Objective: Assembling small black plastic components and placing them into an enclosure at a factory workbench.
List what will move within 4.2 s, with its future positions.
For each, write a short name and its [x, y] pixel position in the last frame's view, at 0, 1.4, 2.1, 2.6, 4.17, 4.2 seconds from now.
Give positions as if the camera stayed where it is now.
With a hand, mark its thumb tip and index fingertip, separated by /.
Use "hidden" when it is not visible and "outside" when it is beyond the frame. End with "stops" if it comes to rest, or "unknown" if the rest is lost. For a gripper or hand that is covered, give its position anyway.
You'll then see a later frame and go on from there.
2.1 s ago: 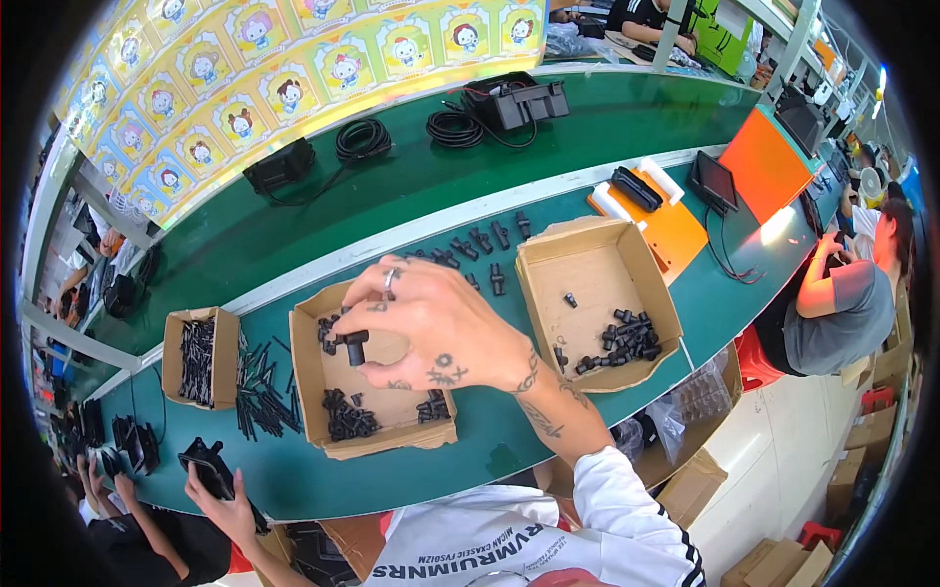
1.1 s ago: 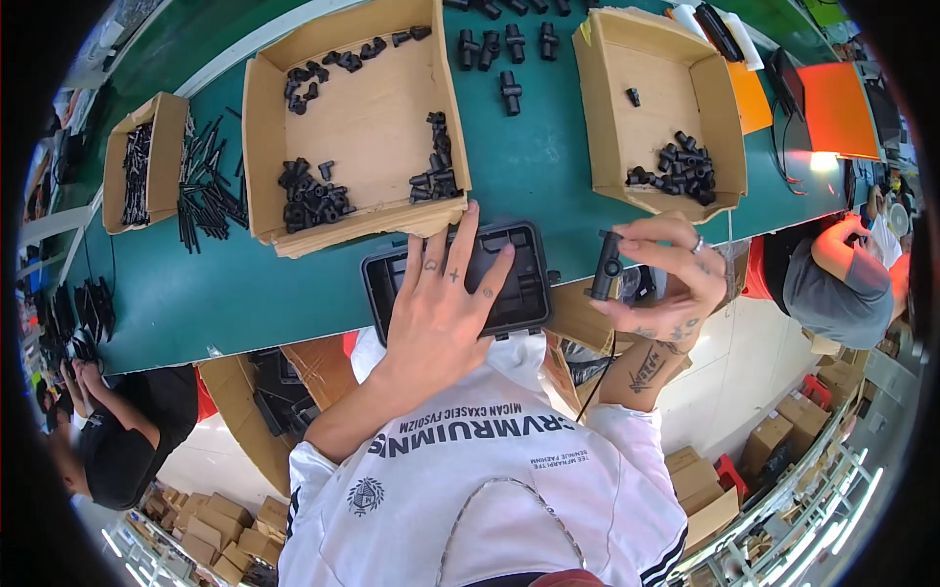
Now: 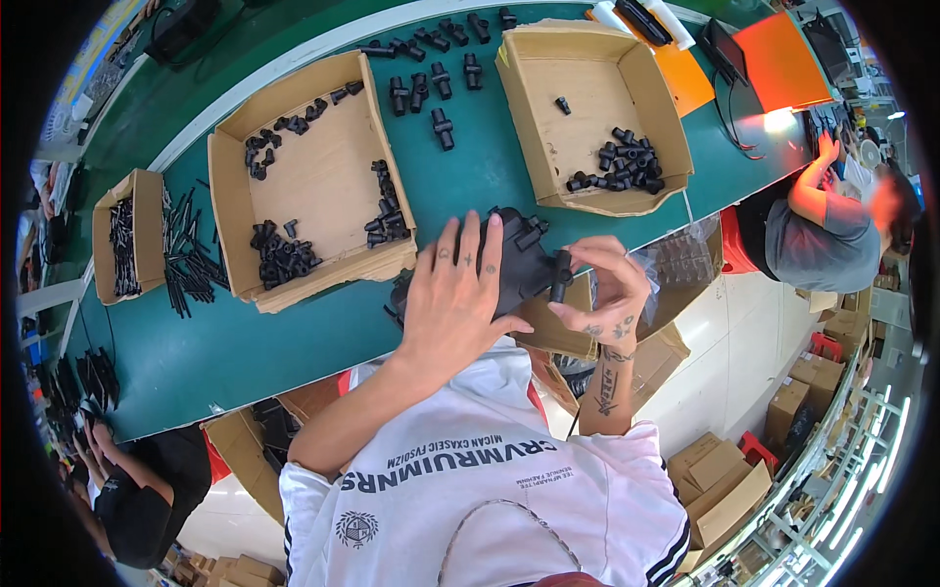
black plastic enclosure: [482, 271] [470, 276] [449, 280] [455, 282] [463, 285] [463, 285]
black T-shaped connector: [560, 276] [551, 272] [529, 291] [527, 294] [549, 267] [549, 266]
left hand: [518, 315]/[496, 213] [487, 315]/[500, 227] [526, 325]/[515, 256] [524, 323]/[517, 265] [500, 318]/[501, 237] [499, 319]/[501, 236]
right hand: [551, 305]/[571, 252] [567, 297]/[561, 262] [537, 325]/[545, 275] [531, 326]/[539, 275] [567, 295]/[549, 263] [565, 294]/[549, 260]

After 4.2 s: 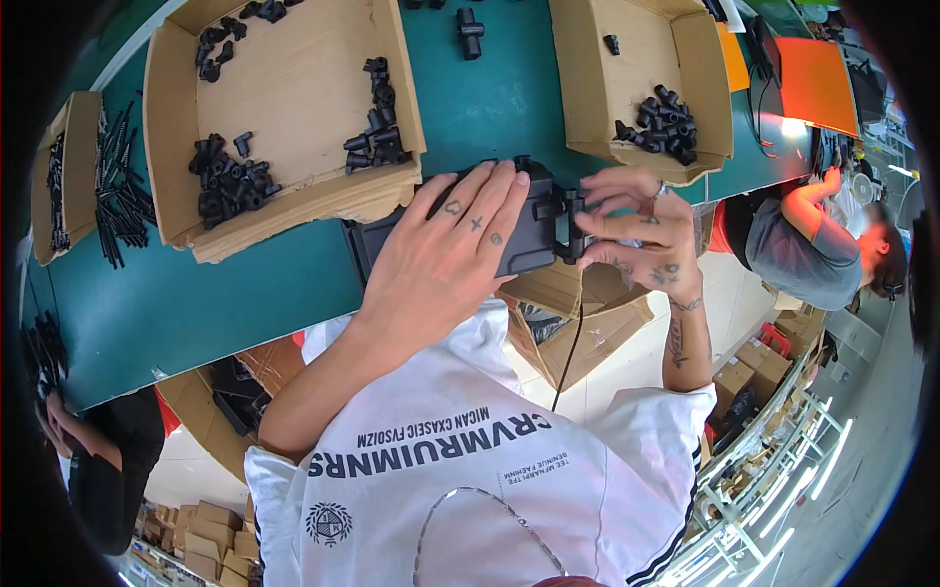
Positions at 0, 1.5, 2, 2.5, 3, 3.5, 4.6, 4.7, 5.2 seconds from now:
black plastic enclosure: [463, 232] outside hidden hidden hidden hidden hidden hidden hidden
black T-shaped connector: [573, 226] [731, 54] hidden hidden hidden hidden hidden hidden hidden
left hand: [498, 275]/[524, 180] [371, 209]/[378, 120] [344, 191]/[342, 128] [334, 214]/[350, 166] [299, 183]/[289, 138] [282, 190]/[278, 162] [267, 127]/[265, 99] [274, 126]/[268, 103] [272, 116]/[270, 98]
right hand: [583, 259]/[579, 221] [688, 81]/[736, 16] unknown

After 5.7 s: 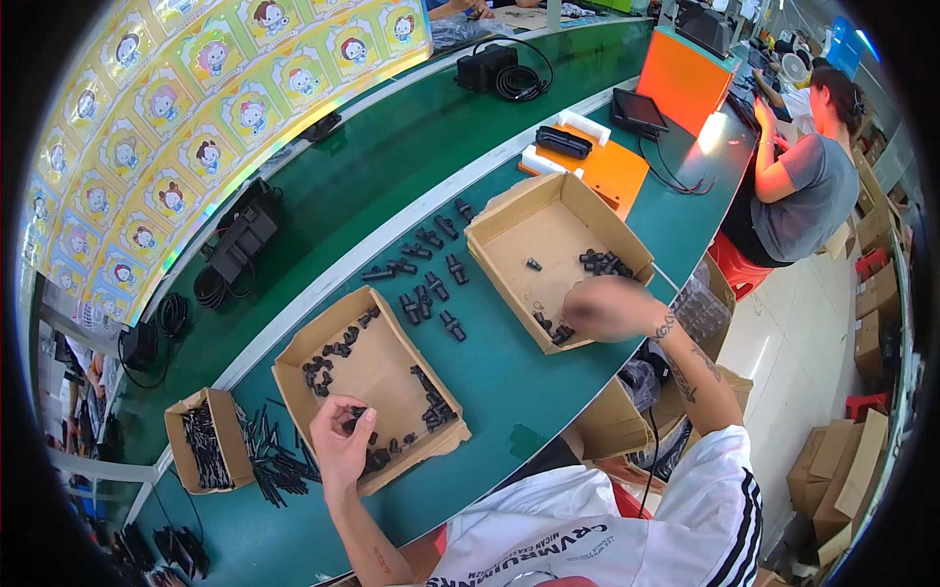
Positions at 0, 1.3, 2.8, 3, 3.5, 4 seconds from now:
black T-shaped connector: hidden [596, 282] [356, 273] [358, 286] [352, 305] [345, 310]
small black plug: [357, 414] [351, 399] [302, 317] [307, 314] [329, 315] [331, 318]
left hand: [373, 410]/[361, 406] [360, 394]/[361, 385] [280, 318]/[301, 299] [285, 318]/[302, 298] [326, 323]/[320, 300] [328, 324]/[329, 306]
right hand: [574, 324]/[571, 315] [588, 284]/[580, 277] [340, 282]/[334, 277] [344, 304]/[329, 284] [347, 330]/[326, 299] [351, 320]/[311, 282]

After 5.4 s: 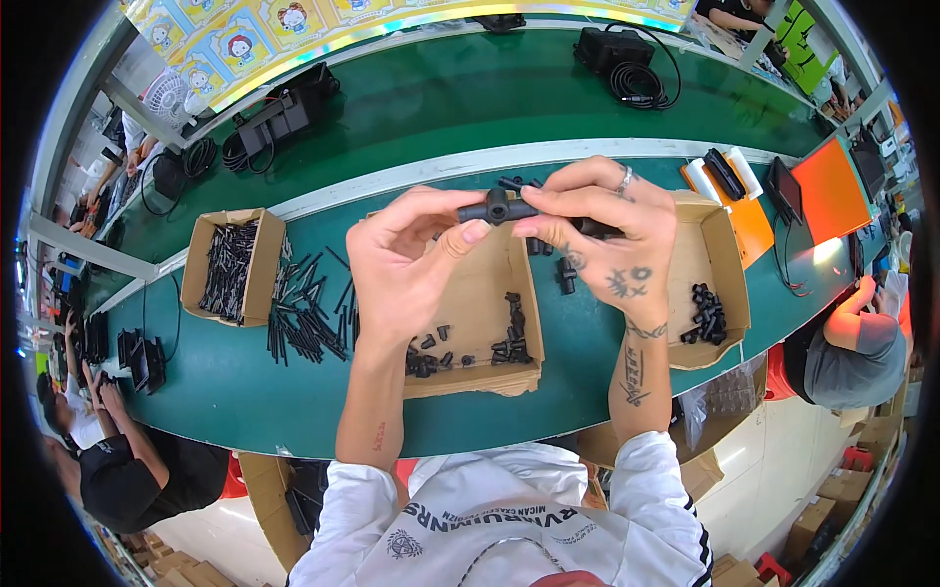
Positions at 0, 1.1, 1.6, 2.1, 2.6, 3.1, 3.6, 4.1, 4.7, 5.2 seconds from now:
black T-shaped connector: [502, 207] [446, 247] [455, 250] [495, 243] [587, 206] [646, 170] [635, 177] stops
black T-shaped connector: [598, 227] hidden hidden [580, 267] [659, 240] hidden hidden hidden [606, 283] [553, 268]
left hand: [483, 227]/[479, 197] [421, 191]/[453, 211] [431, 187]/[462, 215] [434, 175]/[473, 212] [527, 255]/[511, 263] [553, 354]/[536, 327] [546, 359]/[539, 327] [515, 335]/[515, 297] [502, 318]/[512, 293] [492, 291]/[498, 277]
right hand: [518, 228]/[530, 185] [458, 298]/[444, 251] [467, 291]/[459, 247] [507, 276]/[498, 227] [582, 233]/[604, 161] [654, 178]/[642, 145] [647, 195]/[634, 163] [651, 162]/[651, 142] [597, 301]/[586, 262] [542, 297]/[535, 247]

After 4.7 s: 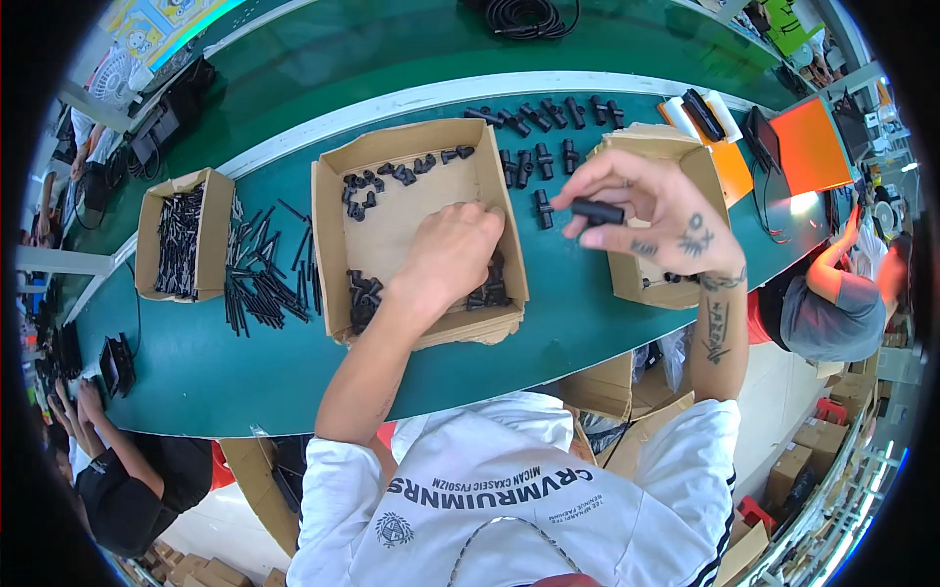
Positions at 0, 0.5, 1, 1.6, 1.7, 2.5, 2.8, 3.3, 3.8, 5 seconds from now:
black T-shaped connector: [598, 213] [539, 198] [520, 174] [497, 186] [483, 186] [433, 142] [432, 134] [394, 95] [412, 95] [545, 261]
small black plug: hidden [472, 216] [452, 161] [450, 179] [452, 182] [387, 153] [383, 147] hidden hidden hidden
small black plug: hidden hidden hidden hidden hidden hidden hidden [483, 93] [459, 93] hidden
left hand: [474, 259]/[483, 232] [462, 229]/[468, 214] [469, 186]/[450, 149] [476, 210]/[454, 160] [486, 220]/[466, 167] [418, 156]/[385, 140] [414, 152]/[382, 140] [372, 120]/[365, 120] [400, 132]/[387, 129] [517, 256]/[490, 193]
right hand: [588, 233]/[573, 190] [525, 230]/[515, 174] [509, 214]/[522, 147] [494, 211]/[510, 164] [502, 193]/[504, 163] [465, 245]/[467, 244] [460, 253]/[453, 246] [495, 109]/[494, 82] [466, 118]/[473, 83] [572, 281]/[558, 216]

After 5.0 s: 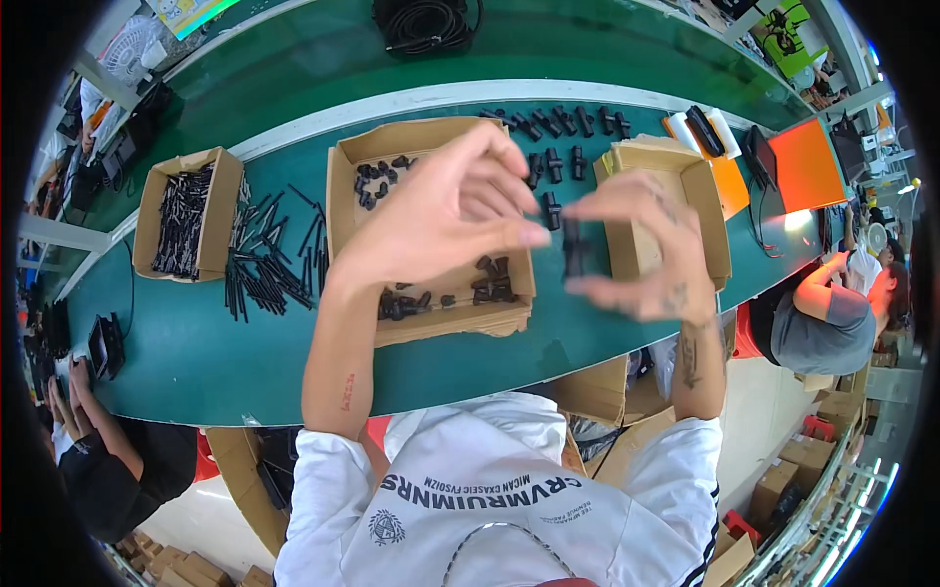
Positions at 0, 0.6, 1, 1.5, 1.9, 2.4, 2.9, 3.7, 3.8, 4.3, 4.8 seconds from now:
black T-shaped connector: [573, 249] [574, 209] stops
black T-shaped connector: hidden hidden hidden hidden hidden [601, 179] [542, 161] [525, 174] [524, 171] [538, 194] [482, 115]
small black plug: hidden hidden hidden hidden [487, 235] [493, 140] [497, 156] [497, 160] [496, 158] [509, 186] [446, 106]
left hand: [540, 248]/[516, 188] [479, 280]/[487, 257] [468, 270]/[482, 254] [450, 273]/[465, 260] [484, 247]/[477, 226] [499, 151]/[500, 122] [490, 170]/[496, 131] [490, 168]/[507, 132] [491, 171]/[506, 132] [509, 195]/[518, 163] [445, 113]/[444, 90]
right hand: [586, 278]/[580, 213] [589, 227]/[582, 189] [584, 220]/[581, 182] [680, 207]/[681, 198] [656, 297]/[654, 284] [597, 199]/[608, 150] [541, 183]/[554, 132] [531, 114]/[531, 200] [528, 112]/[533, 204] [524, 159]/[586, 246] [510, 253]/[507, 252]

